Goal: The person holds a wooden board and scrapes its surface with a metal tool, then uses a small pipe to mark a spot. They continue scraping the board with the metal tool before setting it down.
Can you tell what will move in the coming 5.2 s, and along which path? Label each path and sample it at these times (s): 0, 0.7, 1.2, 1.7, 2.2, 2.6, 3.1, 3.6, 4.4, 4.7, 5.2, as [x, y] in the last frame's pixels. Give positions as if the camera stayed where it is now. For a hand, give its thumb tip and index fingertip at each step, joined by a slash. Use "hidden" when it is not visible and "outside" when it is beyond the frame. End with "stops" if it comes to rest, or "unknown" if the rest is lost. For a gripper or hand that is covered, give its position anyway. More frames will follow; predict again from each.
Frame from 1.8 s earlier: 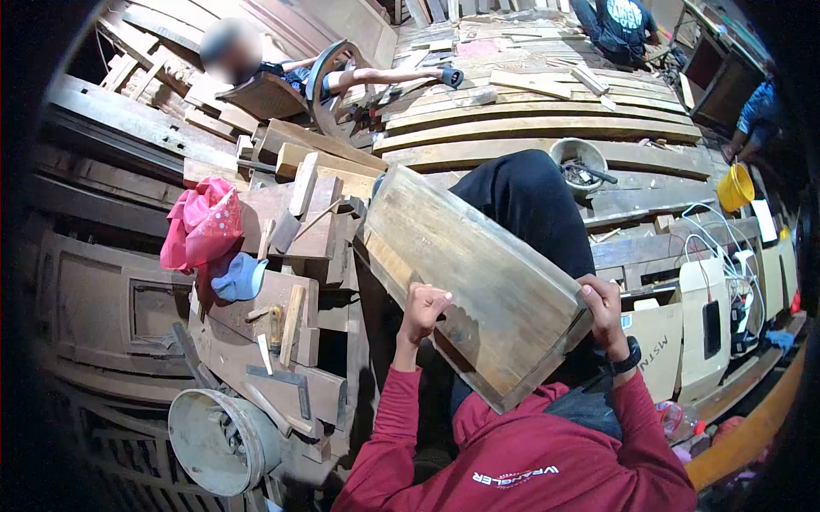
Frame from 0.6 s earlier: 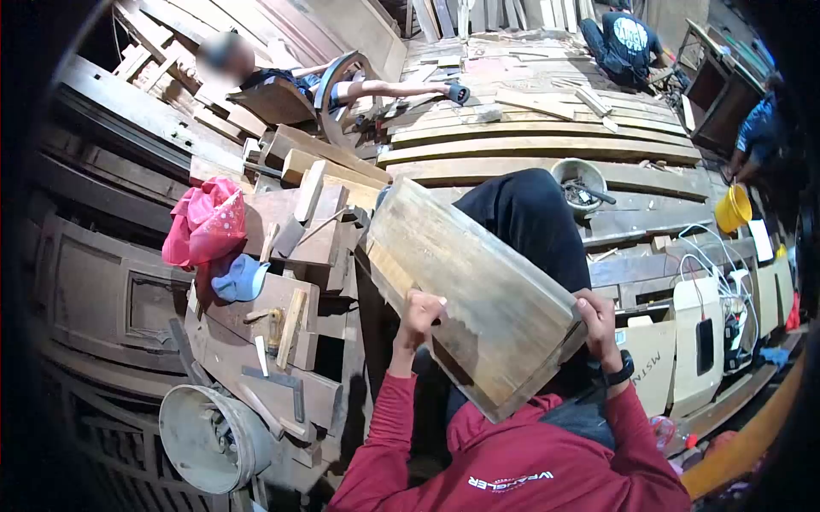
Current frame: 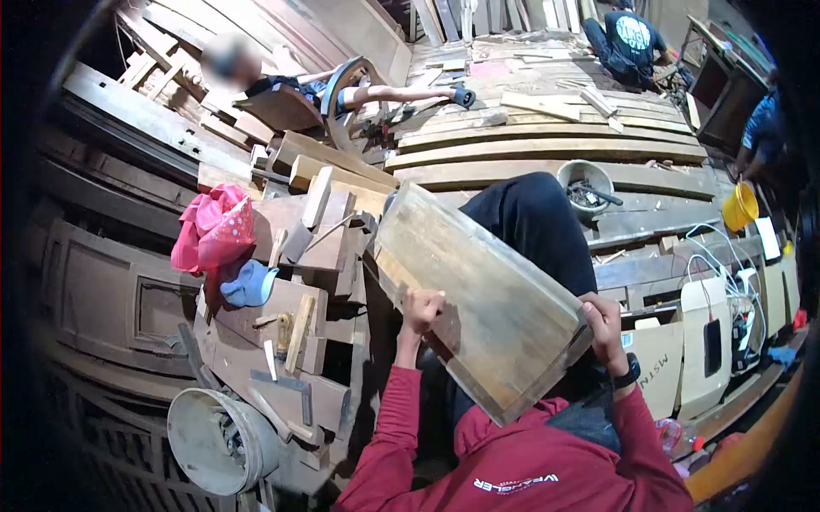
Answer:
flat metal scraper blade: [413, 289] [423, 289] [442, 288] [443, 279] [452, 277] [452, 284] [447, 274] [432, 270] [425, 270] [436, 276] [431, 283]
left hand: [443, 293]/[433, 309] [452, 296]/[447, 311] [478, 303]/[463, 318] [484, 299]/[467, 311] [488, 302]/[469, 313] [498, 310]/[481, 317] [481, 296]/[466, 307] [473, 283]/[460, 293] [462, 280]/[450, 292] [470, 294]/[460, 307] [467, 299]/[451, 312]

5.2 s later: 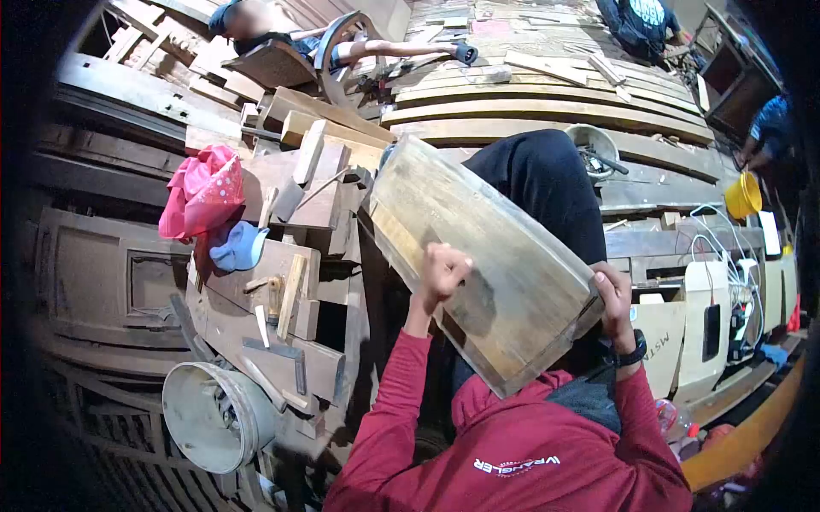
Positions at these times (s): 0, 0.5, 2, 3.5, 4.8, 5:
flat metal scraper blade: [432, 242] [440, 253] [433, 254] [417, 257] [432, 262] [426, 262]
left hand: [471, 261]/[453, 274] [482, 275]/[466, 286] [475, 277]/[456, 286] [459, 274]/[447, 287] [460, 275]/[444, 288] [452, 276]/[438, 289]
right hand: [597, 273]/[585, 275] [599, 274]/[588, 275] [597, 274]/[586, 276] [598, 274]/[588, 277] [639, 374]/[625, 371] [627, 376]/[615, 381]

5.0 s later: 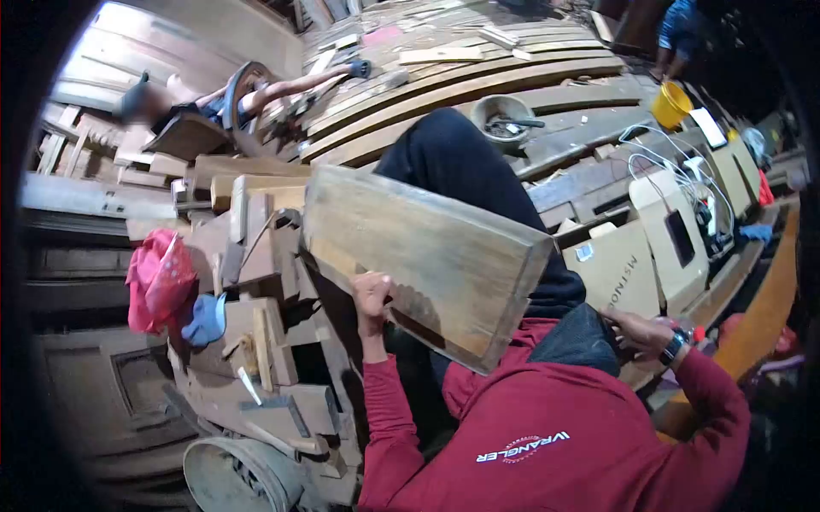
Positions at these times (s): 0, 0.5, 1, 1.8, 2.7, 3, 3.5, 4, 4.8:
flat metal scraper blade: [361, 273] [363, 265] [370, 269] [344, 264] [368, 268] [372, 270] [351, 264] [366, 261] [348, 266]
left hand: [388, 277]/[382, 293] [398, 275]/[391, 289] [412, 278]/[403, 293] [381, 258]/[379, 273] [412, 279]/[405, 291] [413, 277]/[405, 291] [395, 259]/[387, 275] [407, 264]/[400, 282] [385, 265]/[380, 281]
right hand: [604, 310]/[596, 319] [530, 213]/[513, 208] [526, 226]/[510, 225] stops

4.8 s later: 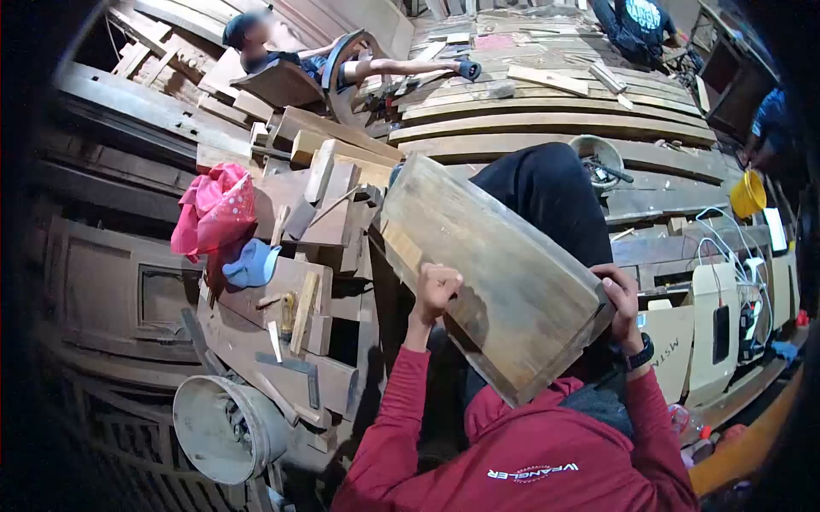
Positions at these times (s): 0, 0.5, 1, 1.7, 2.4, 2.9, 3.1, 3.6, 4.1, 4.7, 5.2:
flat metal scraper blade: [425, 265] [425, 267] [433, 273] [434, 290] [412, 272] [417, 267] [413, 264] [422, 264] [418, 256] stops
left hand: [462, 276]/[450, 289] [463, 286]/[449, 296] [466, 299]/[447, 304] [469, 324]/[452, 328] [452, 290]/[441, 297] [450, 288]/[436, 296] [440, 282]/[428, 292] [455, 288]/[438, 294] [444, 271]/[435, 282] [451, 265]/[441, 276] [448, 264]/[438, 275]

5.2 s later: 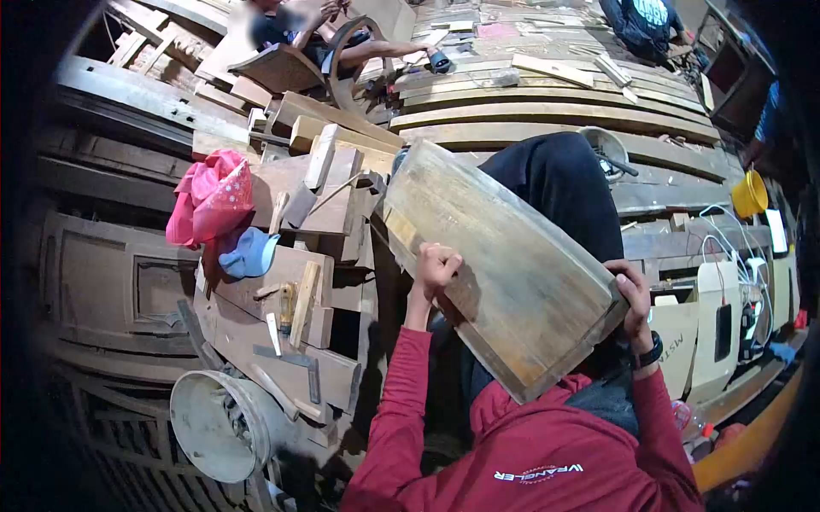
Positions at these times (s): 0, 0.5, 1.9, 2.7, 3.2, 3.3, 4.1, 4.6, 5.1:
flat metal scraper blade: [420, 243] [426, 251] [410, 243] [414, 247] [413, 257] [409, 254] [412, 248] [419, 237] [437, 250]
left hand: [457, 254]/[446, 266] [456, 269]/[443, 279] [447, 261]/[436, 268] [449, 267]/[441, 274] [446, 272]/[439, 280] [445, 272]/[437, 279] [451, 267]/[441, 273] [463, 253]/[456, 259] [477, 274]/[468, 277]

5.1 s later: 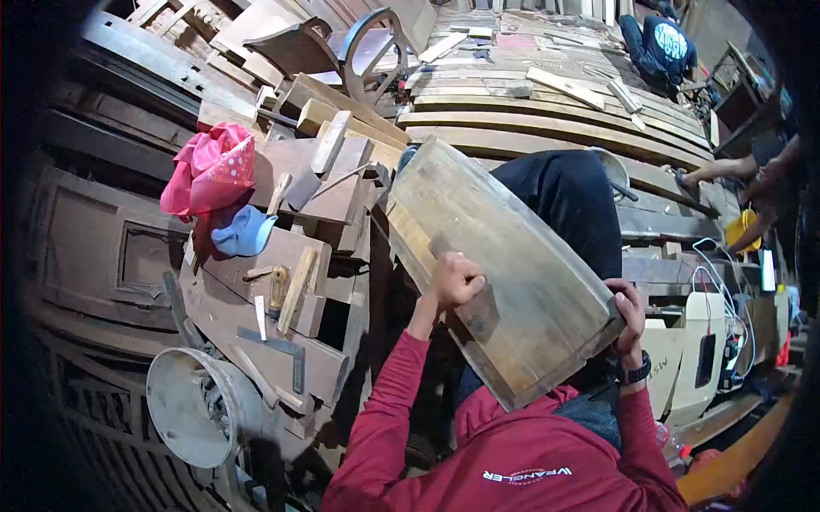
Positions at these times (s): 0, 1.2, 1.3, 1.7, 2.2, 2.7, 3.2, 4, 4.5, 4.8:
wooden board: [497, 271] [499, 272] [498, 269] [491, 275] [480, 259] [483, 254] [483, 254] [491, 263] stops
flat metal scraper blade: [442, 250] [479, 241] [486, 243] [489, 243] [495, 246] [493, 225] [488, 228] [487, 196] [468, 171] [472, 172]
left hand: [479, 278]/[470, 281] [517, 277]/[503, 279] [528, 283]/[514, 285] [548, 277]/[532, 281] [553, 278]/[540, 278] [537, 254]/[526, 260] [551, 260]/[546, 253] [548, 227]/[538, 231] [535, 187]/[522, 193] [539, 186]/[527, 195]
right hand: [620, 297]/[604, 286] [620, 297]/[604, 286] [618, 298]/[603, 287] [604, 300]/[601, 276] [564, 279]/[557, 252] [535, 285]/[520, 236] [543, 289]/[525, 231] [579, 236]/[571, 225] [579, 224]/[572, 218] [581, 222]/[573, 216]

